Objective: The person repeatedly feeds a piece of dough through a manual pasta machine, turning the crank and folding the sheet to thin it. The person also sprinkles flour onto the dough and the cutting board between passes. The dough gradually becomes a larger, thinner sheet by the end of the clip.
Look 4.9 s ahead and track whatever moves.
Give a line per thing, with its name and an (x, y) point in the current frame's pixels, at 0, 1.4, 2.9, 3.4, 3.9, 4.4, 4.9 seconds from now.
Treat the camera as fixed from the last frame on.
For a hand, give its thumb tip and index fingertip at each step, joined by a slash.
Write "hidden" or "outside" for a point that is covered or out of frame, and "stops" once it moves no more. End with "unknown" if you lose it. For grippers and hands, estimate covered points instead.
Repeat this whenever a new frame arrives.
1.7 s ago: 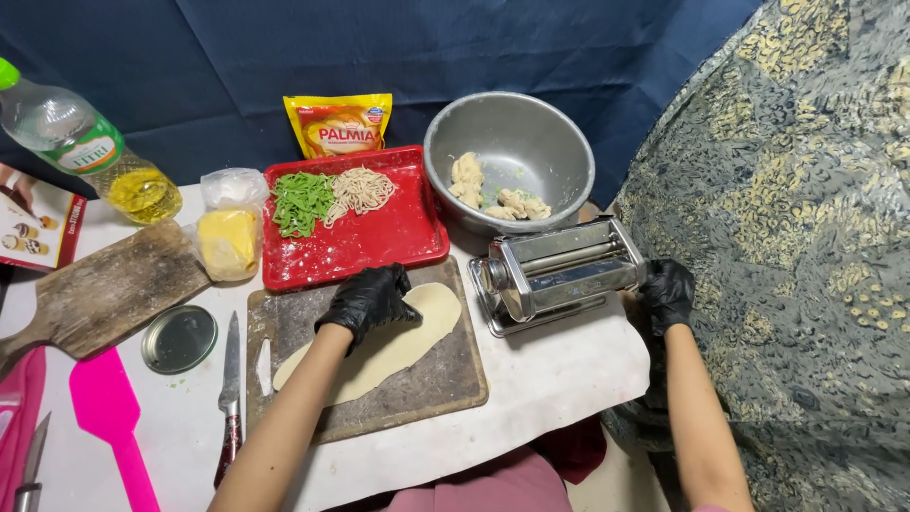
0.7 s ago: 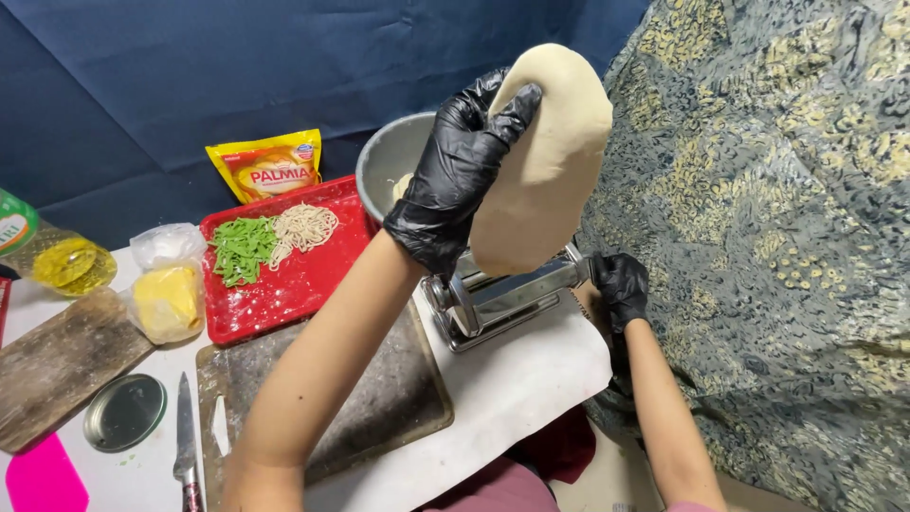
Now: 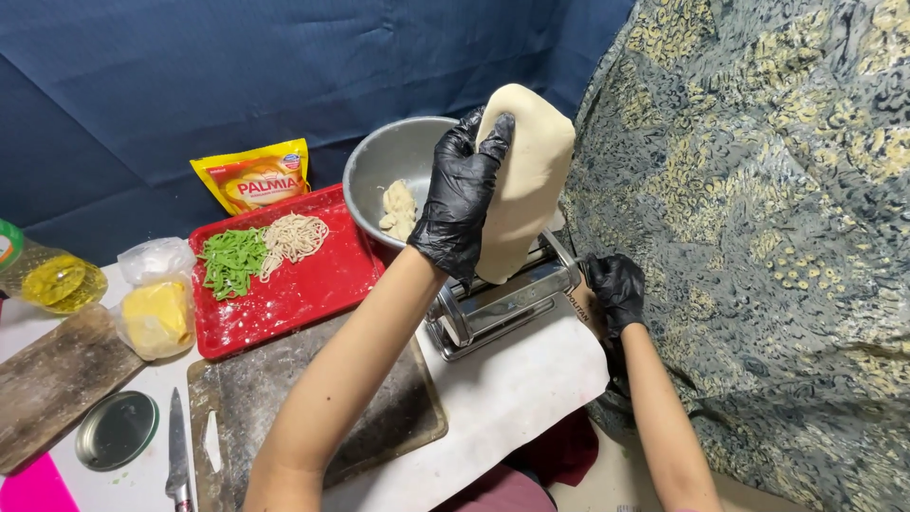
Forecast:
pale dough sheet: (526, 178) (550, 194) (522, 190) (488, 193) (475, 185) (496, 187) (494, 184)
pasta machine crank with yellow grip: (584, 273) (612, 223) (621, 279) (568, 227) (586, 275) (607, 278) (622, 239)
left hand: (540, 114)/(531, 114) (531, 153)/(539, 138) (501, 141)/(511, 128) (453, 129)/(457, 112) (441, 111)/(437, 104) (463, 135)/(469, 116) (463, 129)/(476, 109)
right hand: (589, 253)/(598, 280) (660, 149)/(645, 190) (654, 255)/(661, 283) (557, 183)/(577, 199) (580, 256)/(594, 273) (634, 263)/(647, 291) (681, 174)/(666, 197)

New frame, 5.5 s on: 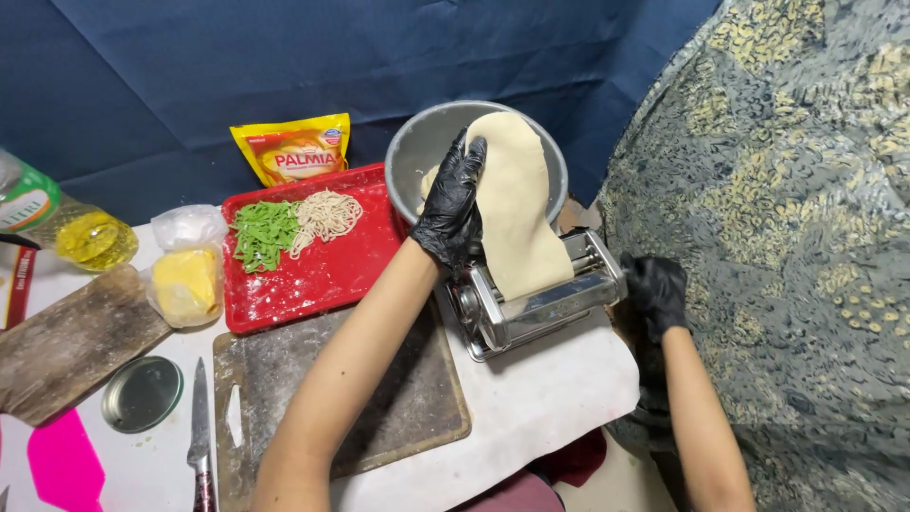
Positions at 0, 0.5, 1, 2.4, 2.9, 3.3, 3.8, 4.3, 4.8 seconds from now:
pale dough sheet: (516, 210) (511, 241) (518, 240) (520, 265) (523, 271) (528, 277) (530, 288) hidden hidden
pasta machine crank with yellow grip: (627, 277) (655, 239) (644, 294) (638, 233) (679, 282) (622, 243) (669, 296) (623, 241) (640, 297)
left hand: (493, 123)/(488, 107) (502, 177)/(503, 156) (510, 170)/(520, 151) (465, 311)/(448, 290) (432, 305)/(438, 309) (483, 356)/(479, 340) (496, 349)/(490, 324) (509, 361)/(498, 344) (518, 359)/(509, 344)
right hand: (624, 251)/(639, 279) (704, 157)/(691, 192) (659, 270)/(668, 303) (663, 155)/(655, 189) (738, 238)/(728, 279) (625, 176)/(632, 211) (741, 269)/(715, 301) (632, 176)/(634, 207) (642, 289)/(650, 293)

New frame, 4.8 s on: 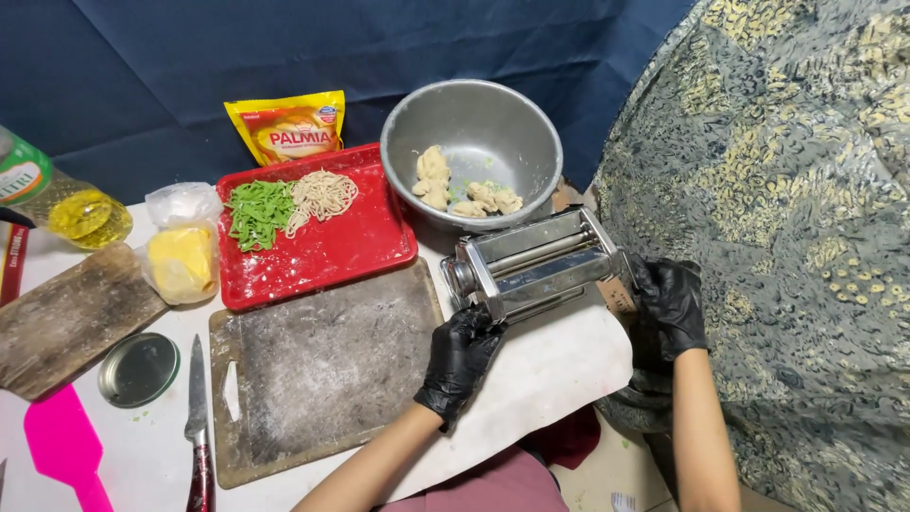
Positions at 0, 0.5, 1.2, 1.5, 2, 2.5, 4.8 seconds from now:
pale dough sheet: hidden hidden hidden hidden (531, 324) (525, 336) (589, 162)
pasta machine crank with yellow grip: (630, 273) (626, 268) (658, 272) stops
left hand: (509, 331)/(500, 317) (512, 337)/(504, 323) (508, 337)/(504, 318) (508, 337)/(501, 319) (516, 341)/(494, 314) (525, 351)/(508, 329) (685, 17)/(619, 16)
right hand: (633, 266)/(640, 271) (626, 261)/(634, 255) (555, 307)/(561, 306) (537, 301)/(545, 292) (543, 341)/(549, 334) (540, 361)/(548, 348) (548, 261)/(548, 230)

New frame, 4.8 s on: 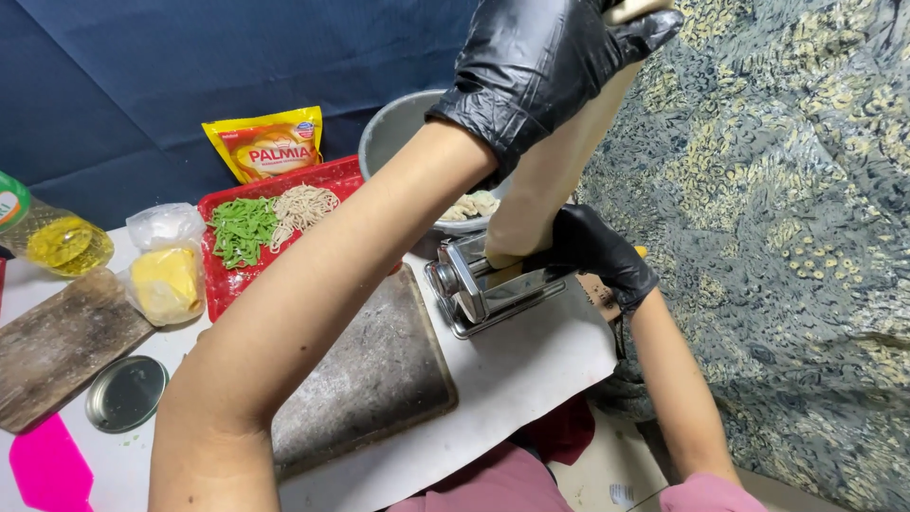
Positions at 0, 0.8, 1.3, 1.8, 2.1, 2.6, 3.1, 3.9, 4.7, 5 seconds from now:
pale dough sheet: (555, 164) (553, 168) (561, 175) (567, 169) (558, 160) (520, 161) (497, 185) (501, 218) (512, 235) (513, 239)
pasta machine crank with yellow grip: (640, 252) (640, 252) (616, 261) (636, 270) (654, 244) (590, 220) (626, 201) (597, 201) (609, 194) (597, 253)
right hand: (526, 259)/(524, 230) (521, 264)/(519, 222) (624, 233)/(606, 227) (671, 249)/(670, 275) (727, 191)/(699, 220) (595, 186)/(595, 216) (684, 140)/(666, 153) (616, 165)/(614, 168) (648, 138)/(649, 132) (615, 237)/(611, 230)

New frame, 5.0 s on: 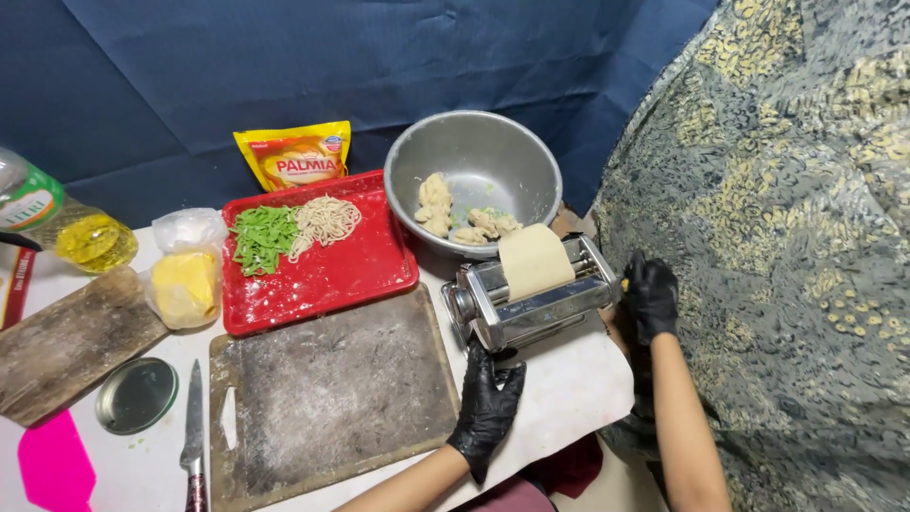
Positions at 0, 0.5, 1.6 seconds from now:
pale dough sheet: (535, 260) (540, 266) (548, 354)
pasta machine crank with yellow grip: (624, 284) (681, 268) (634, 229)
left hand: (521, 365)/(502, 335) (533, 336)/(519, 321) (549, 346)/(545, 335)
right hand: (641, 266)/(638, 258) (771, 219)/(743, 239) (667, 153)/(657, 190)

